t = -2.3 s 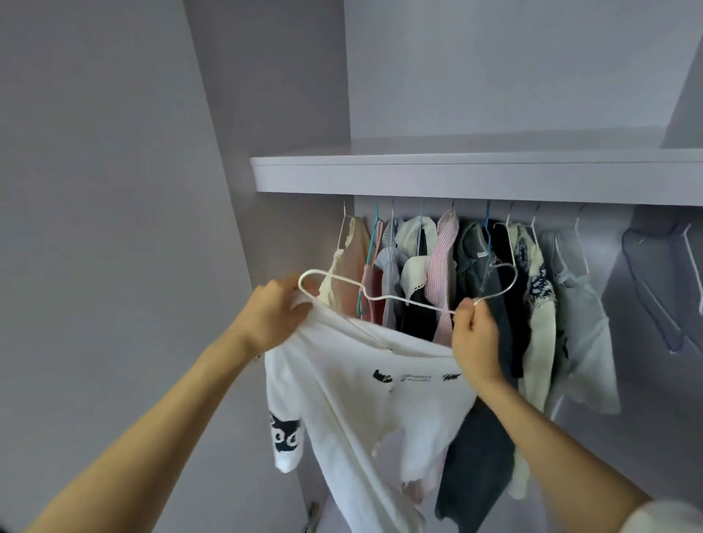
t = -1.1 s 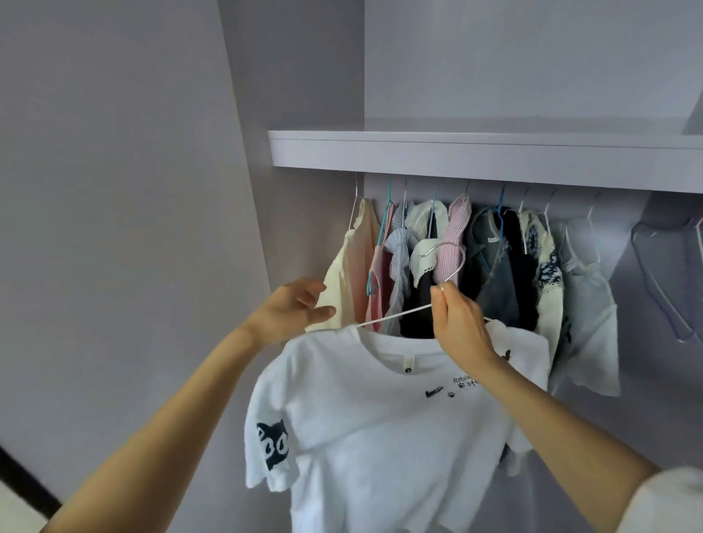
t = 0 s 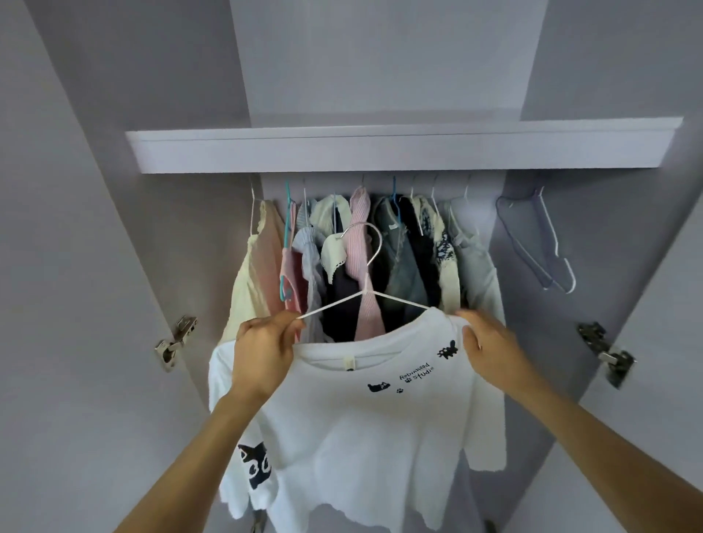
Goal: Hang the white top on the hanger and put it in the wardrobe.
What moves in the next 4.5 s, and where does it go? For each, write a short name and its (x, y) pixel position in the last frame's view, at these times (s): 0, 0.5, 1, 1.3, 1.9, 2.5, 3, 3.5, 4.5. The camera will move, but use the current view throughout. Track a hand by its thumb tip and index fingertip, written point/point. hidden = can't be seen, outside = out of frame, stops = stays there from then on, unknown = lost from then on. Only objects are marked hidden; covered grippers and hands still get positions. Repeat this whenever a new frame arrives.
white T-shirt with black cat prints: (362, 429) (386, 426) (472, 456) outside (536, 370) (507, 330) (510, 326) (497, 318) hidden
white hanger: (367, 297) (376, 286) (471, 330) (583, 386) (541, 231) (505, 220) (504, 200) (498, 198) hidden
left hand: (291, 323)/(298, 326) (306, 311)/(314, 319) (399, 348)/(406, 350) (465, 348)/(466, 331) (479, 297)/(490, 267) (480, 288)/(487, 268) (477, 279)/(484, 266) (452, 309)/(463, 280) unknown
right hand: (467, 328)/(456, 312) (542, 352)/(539, 334) (603, 380)/(620, 403) (687, 404)/(693, 431) (597, 298)/(596, 298) (528, 262)/(527, 269) (524, 245)/(526, 252) (518, 307)/(520, 284) outside

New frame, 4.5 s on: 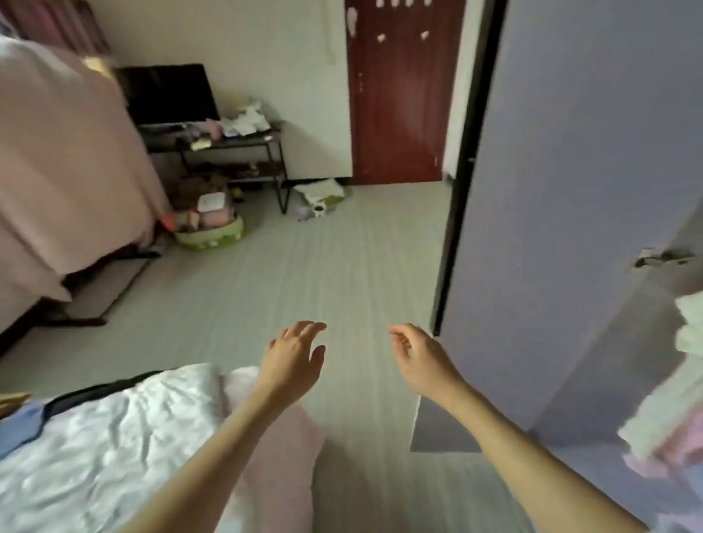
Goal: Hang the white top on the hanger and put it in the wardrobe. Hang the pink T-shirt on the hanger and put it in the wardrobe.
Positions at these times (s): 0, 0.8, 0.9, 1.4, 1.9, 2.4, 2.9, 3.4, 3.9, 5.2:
pink T-shirt with red print: hidden outside outside outside outside outside (88, 375) (267, 333) (393, 332) (553, 354)
left hand: (322, 341)/(324, 319) outside outside outside outside outside (92, 394)/(107, 375) (284, 248)/(294, 256) (392, 278)/(369, 282) (591, 298)/(644, 283)
right hand: (395, 339)/(388, 329) outside outside outside outside outside (147, 318)/(139, 320) (307, 289)/(314, 242) (438, 305)/(439, 306) outside

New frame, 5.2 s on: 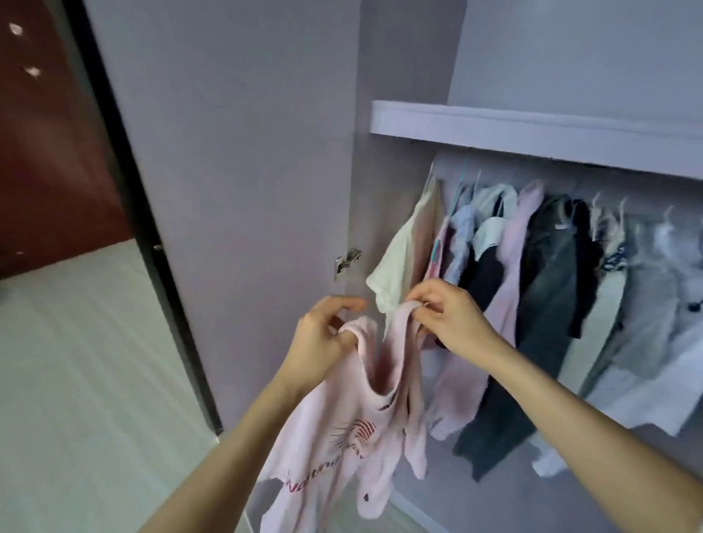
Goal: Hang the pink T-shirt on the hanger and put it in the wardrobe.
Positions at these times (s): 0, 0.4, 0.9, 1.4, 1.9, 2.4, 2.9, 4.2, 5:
pink T-shirt with red print: (351, 423) (494, 368) (600, 321) (587, 322) (577, 336) (571, 375) (525, 412) (475, 391) (487, 390)
purple hanger: hidden outside outside outside outside outside outside (526, 311) (523, 299)
left hand: (347, 333)/(371, 308) (467, 309)/(476, 315) (555, 276)/(565, 283) (546, 280)/(557, 286) (544, 279)/(546, 284) (538, 303)/(541, 312) (504, 326)/(513, 338) (372, 265)/(388, 257) (421, 287)/(430, 296)
right hand: (411, 305)/(404, 302) (593, 290)/(577, 283) outside outside outside outside (680, 408)/(688, 422) (551, 307)/(540, 312) (526, 289)/(526, 299)

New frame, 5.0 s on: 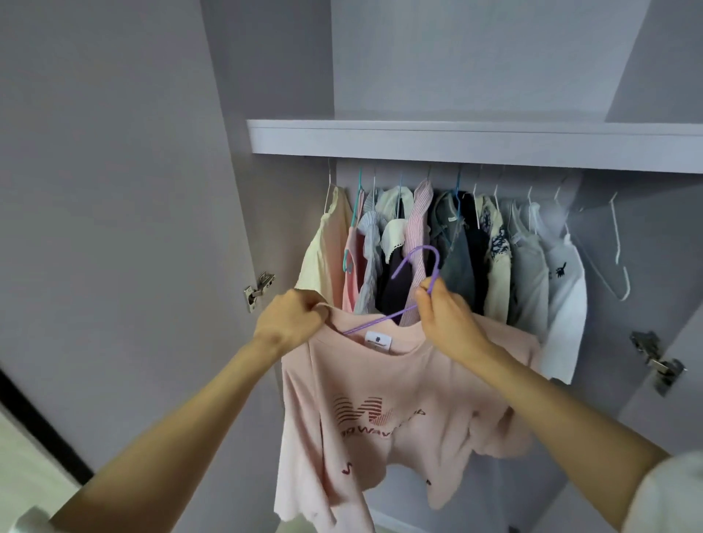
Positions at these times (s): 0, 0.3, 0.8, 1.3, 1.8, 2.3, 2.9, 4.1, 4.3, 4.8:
pink T-shirt with red print: (390, 407) (380, 405) (371, 414) (374, 414) (366, 413) (398, 429) (556, 516) (600, 360) (585, 355) (546, 324)
purple hanger: (417, 299) (429, 288) (411, 287) (407, 281) (392, 285) (419, 304) (610, 354) (626, 235) (604, 233) (580, 214)
left hand: (320, 308)/(332, 315) (315, 328)/(321, 305) (315, 311)/(322, 305) (309, 303)/(314, 305) (321, 307)/(327, 309) (350, 316)/(355, 317) (493, 355)/(493, 322) (547, 278)/(576, 263) (547, 274)/(561, 266) (532, 274)/(549, 264)
right hand: (418, 289)/(420, 298) (436, 278)/(437, 289) (415, 271)/(414, 281) (448, 303)/(448, 317) (455, 315)/(459, 320) (499, 363)/(506, 363) (693, 462)/(681, 464) (631, 309)/(632, 311) (612, 300)/(613, 302) (584, 256)/(587, 256)

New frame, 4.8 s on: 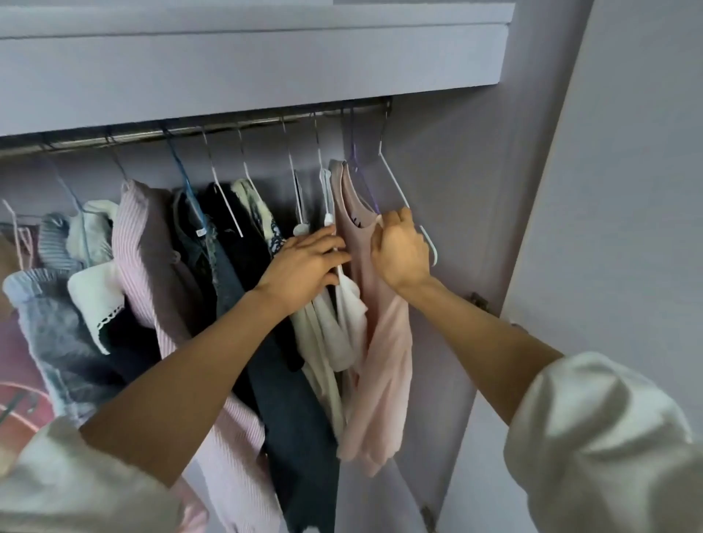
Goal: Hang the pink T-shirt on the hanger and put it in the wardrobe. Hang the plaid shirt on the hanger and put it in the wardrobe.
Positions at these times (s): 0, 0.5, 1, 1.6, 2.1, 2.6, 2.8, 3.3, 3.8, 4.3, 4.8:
pink T-shirt with red print: (379, 341) (388, 318) (405, 343) (404, 315) stops
purple hanger: (358, 176) (349, 166) (343, 171) stops
left hand: (337, 274)/(350, 251) (344, 278)/(349, 258) (337, 283)/(348, 244) outside unknown
right hand: (382, 229)/(385, 226) (372, 214)/(374, 210) (393, 264)/(394, 227) outside/(211, 515) unknown

